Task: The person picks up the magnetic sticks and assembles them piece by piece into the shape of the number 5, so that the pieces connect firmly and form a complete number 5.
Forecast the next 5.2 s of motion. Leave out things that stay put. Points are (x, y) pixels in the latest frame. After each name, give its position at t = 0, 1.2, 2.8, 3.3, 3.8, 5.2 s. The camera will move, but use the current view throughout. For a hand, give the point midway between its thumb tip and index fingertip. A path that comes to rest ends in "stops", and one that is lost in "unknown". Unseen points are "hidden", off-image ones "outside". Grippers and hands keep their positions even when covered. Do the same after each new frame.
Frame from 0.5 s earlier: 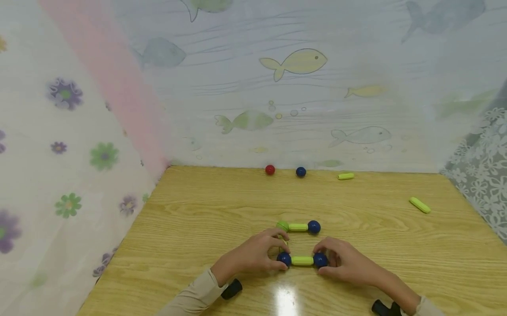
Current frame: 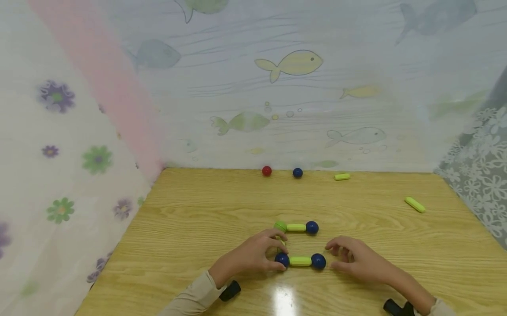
yellow-green magnetic stick: (415, 205) (413, 204) (329, 285) (322, 284) stops
right hand: (325, 255) (408, 205) (326, 279) (320, 277) (324, 250) (292, 174)

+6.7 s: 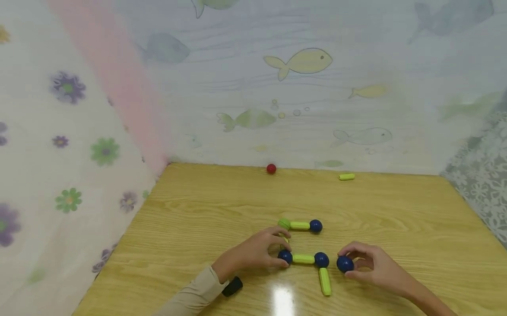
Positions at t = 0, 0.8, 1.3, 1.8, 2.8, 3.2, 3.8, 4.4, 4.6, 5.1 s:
dark blue magnetic ball: (345, 263) (333, 304) (331, 303) (330, 304) stops
yellow-green magnetic stick: (347, 176) (347, 176) (347, 176) (347, 176) (347, 176) (347, 176) (347, 176) (345, 184) (347, 190) (345, 225)
right hand: (338, 261) (321, 300) (316, 298) (316, 298) (326, 262) (335, 208) (346, 177) (344, 185) (345, 192) (342, 225)

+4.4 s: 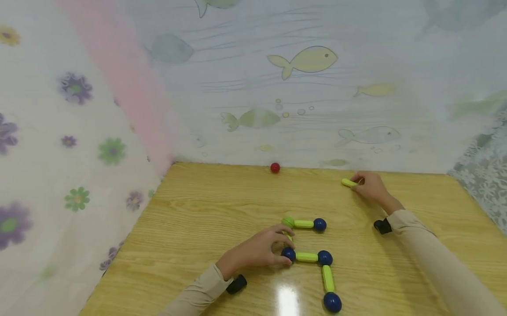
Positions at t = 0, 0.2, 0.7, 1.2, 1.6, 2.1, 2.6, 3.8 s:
yellow-green magnetic stick: (350, 183) (352, 189) (350, 224) (333, 259) (320, 280) (312, 293) (311, 299) (312, 300)
right hand: (349, 185) (350, 191) (347, 224) (330, 260) (315, 282) (308, 295) (307, 300) (306, 301)

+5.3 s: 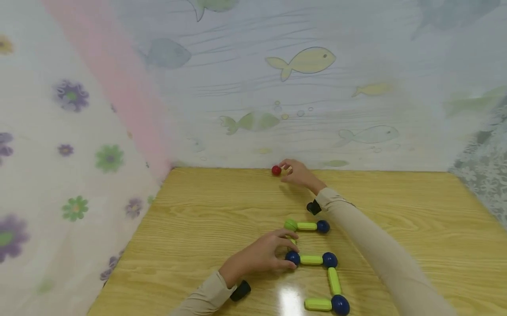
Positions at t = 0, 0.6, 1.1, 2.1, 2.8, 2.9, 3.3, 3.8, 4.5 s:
red magnetic ball: (276, 170) (277, 176) (290, 176) (300, 292) (299, 302) (298, 302) (299, 303) (299, 301) (299, 307)
right hand: (277, 174) (271, 177) (283, 178) (292, 292) (290, 302) stops

